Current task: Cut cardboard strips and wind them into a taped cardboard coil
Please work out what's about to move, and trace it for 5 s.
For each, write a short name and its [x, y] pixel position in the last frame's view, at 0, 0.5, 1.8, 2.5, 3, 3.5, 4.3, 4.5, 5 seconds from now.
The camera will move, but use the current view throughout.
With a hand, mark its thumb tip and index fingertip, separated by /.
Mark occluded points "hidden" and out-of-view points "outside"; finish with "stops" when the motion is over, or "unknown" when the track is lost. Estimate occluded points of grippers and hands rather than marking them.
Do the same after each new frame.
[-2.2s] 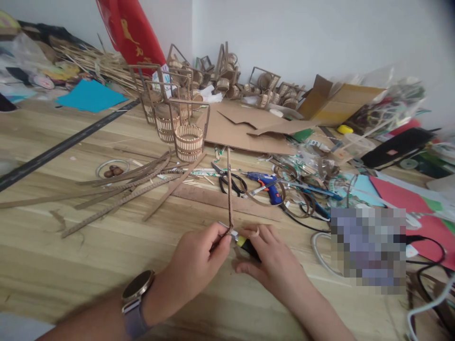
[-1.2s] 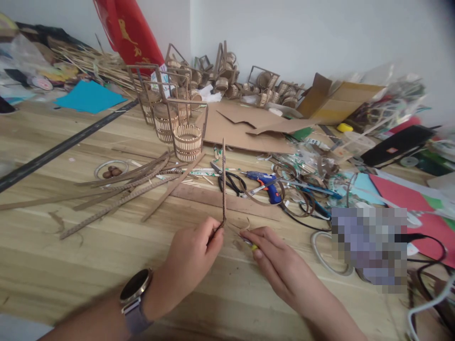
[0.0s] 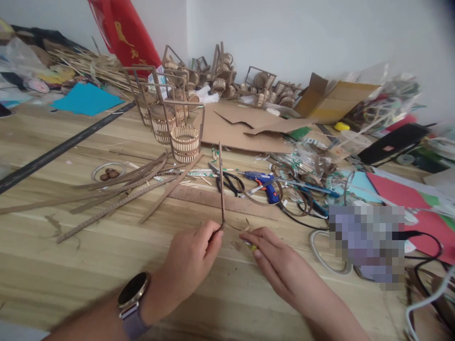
narrow cardboard strip: [223, 207] [223, 210] [234, 226] [236, 227] [235, 225] [236, 227] [240, 224] [220, 207] [244, 232]
black and yellow utility knife: [256, 250] [266, 252] [264, 264] [275, 278] [268, 264] [273, 274] [282, 293] [267, 267] [265, 273]
left hand: [215, 232]/[217, 240] [221, 230]/[219, 241] [234, 241]/[234, 254] [235, 244]/[238, 248] [234, 246]/[237, 251] [235, 245]/[240, 245] [234, 244]/[234, 260] [222, 222]/[223, 234] [235, 247]/[236, 262]
right hand: [254, 250]/[234, 237] [255, 253]/[240, 228] [252, 254]/[230, 229] [251, 253]/[232, 231] [246, 259]/[231, 227] unknown

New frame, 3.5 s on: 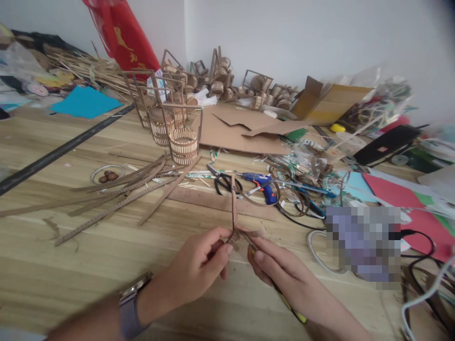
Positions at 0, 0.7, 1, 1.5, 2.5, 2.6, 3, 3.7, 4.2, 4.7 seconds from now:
narrow cardboard strip: [234, 227] [237, 225] [218, 208] [241, 232] [239, 238] [236, 238] [236, 240] stops
black and yellow utility knife: [269, 273] [277, 291] [263, 266] [258, 271] stops
left hand: [232, 245]/[238, 245] [231, 245]/[232, 260] [220, 223]/[221, 235] [233, 247]/[234, 262] [239, 260]/[234, 272] [237, 257]/[232, 270] [233, 258]/[232, 276] [232, 256]/[228, 272] [226, 257]/[219, 275] [228, 256]/[221, 272]

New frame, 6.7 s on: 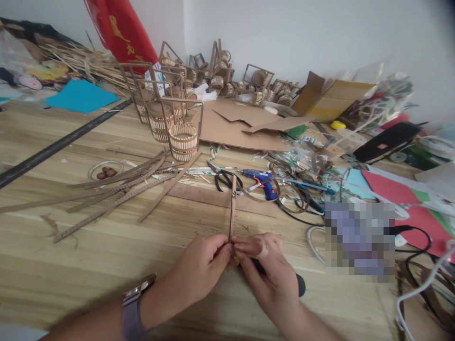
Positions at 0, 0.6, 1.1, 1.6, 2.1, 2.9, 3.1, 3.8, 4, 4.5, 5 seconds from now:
narrow cardboard strip: [231, 235] [234, 237] [232, 236] [234, 235] [234, 238] [235, 238] [236, 240] [240, 243] [235, 240] stops
left hand: [234, 244]/[235, 261] [239, 246]/[241, 258] [237, 246]/[239, 259] [238, 245]/[242, 255] [239, 246]/[247, 254] [243, 248]/[245, 258] [241, 248]/[239, 261] [242, 255]/[246, 265] [240, 247]/[240, 259] [241, 253]/[242, 270] [242, 249]/[241, 260]
right hand: [242, 249]/[236, 253] [245, 247]/[240, 251] [243, 247]/[237, 250] [243, 249]/[238, 253] [242, 250]/[235, 252] [243, 251]/[239, 252] [245, 248]/[237, 250] [256, 250]/[246, 249] [244, 253]/[239, 253] stops

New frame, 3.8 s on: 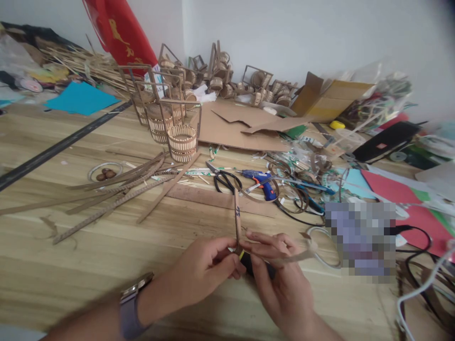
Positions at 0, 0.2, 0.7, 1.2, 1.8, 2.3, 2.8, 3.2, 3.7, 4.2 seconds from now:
left hand: [241, 255]/[245, 265] [239, 247]/[239, 260] [240, 254]/[240, 271] [240, 250]/[239, 261] [239, 252]/[235, 268] [239, 249]/[237, 261] [236, 255]/[235, 271] [237, 249]/[237, 260] [239, 257]/[238, 266] [237, 253]/[237, 270]
right hand: [254, 251]/[245, 250] [242, 253]/[237, 253] [247, 253]/[241, 256] [245, 252]/[239, 253] [247, 250]/[240, 253] [243, 251]/[238, 253] [251, 250]/[243, 249] [241, 251]/[236, 253] [248, 252]/[242, 255] [246, 251]/[239, 254]

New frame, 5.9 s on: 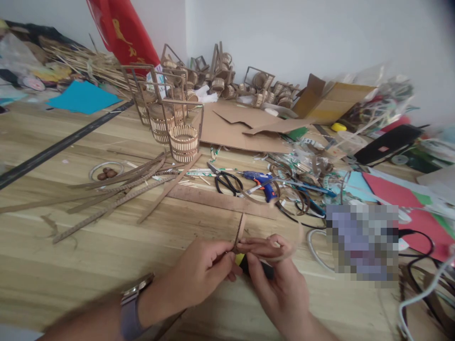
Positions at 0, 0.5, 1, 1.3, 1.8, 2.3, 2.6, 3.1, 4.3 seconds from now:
narrow cardboard strip: [235, 250] [232, 245] [232, 247] [232, 246] [234, 249] [218, 230] [211, 220] [216, 223] [220, 227]
black and yellow utility knife: [265, 270] [265, 270] [265, 270] [265, 270] [265, 270] [252, 265] [260, 248] [260, 255] [254, 254]
left hand: [236, 254]/[239, 272] [236, 250]/[237, 264] [239, 251]/[240, 263] [236, 251]/[236, 267] [240, 258]/[246, 258] [226, 229]/[222, 245] [217, 220]/[220, 232] [219, 222]/[214, 248] [224, 228]/[218, 252]
right hand: [250, 251]/[244, 254] [241, 251]/[236, 253] [244, 253]/[240, 254] [243, 252]/[237, 255] [251, 247]/[244, 249] [245, 272]/[245, 253] [252, 252]/[250, 241] [254, 254]/[235, 236] [249, 253]/[235, 234]

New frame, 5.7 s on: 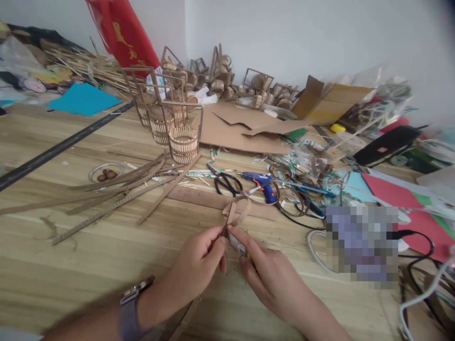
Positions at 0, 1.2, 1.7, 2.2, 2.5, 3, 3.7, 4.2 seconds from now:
narrow cardboard strip: [225, 233] [226, 234] [226, 233] [215, 225] [227, 236] [236, 251] [240, 258] [242, 260]
black and yellow utility knife: [247, 257] [248, 257] [247, 254] [252, 266] [256, 277] [263, 272] stops
left hand: [227, 236]/[230, 253] [227, 240]/[228, 258] [227, 238]/[235, 245] [219, 225]/[224, 231] [227, 240]/[234, 246] [235, 250]/[236, 272] [241, 262]/[232, 281] [240, 266]/[235, 284]
right hand: [247, 257]/[226, 228] [248, 259]/[225, 231] [250, 253]/[227, 228] [244, 261]/[231, 236] [247, 243]/[244, 229] [242, 249]/[238, 248] [245, 255]/[242, 264] [246, 254]/[244, 264]

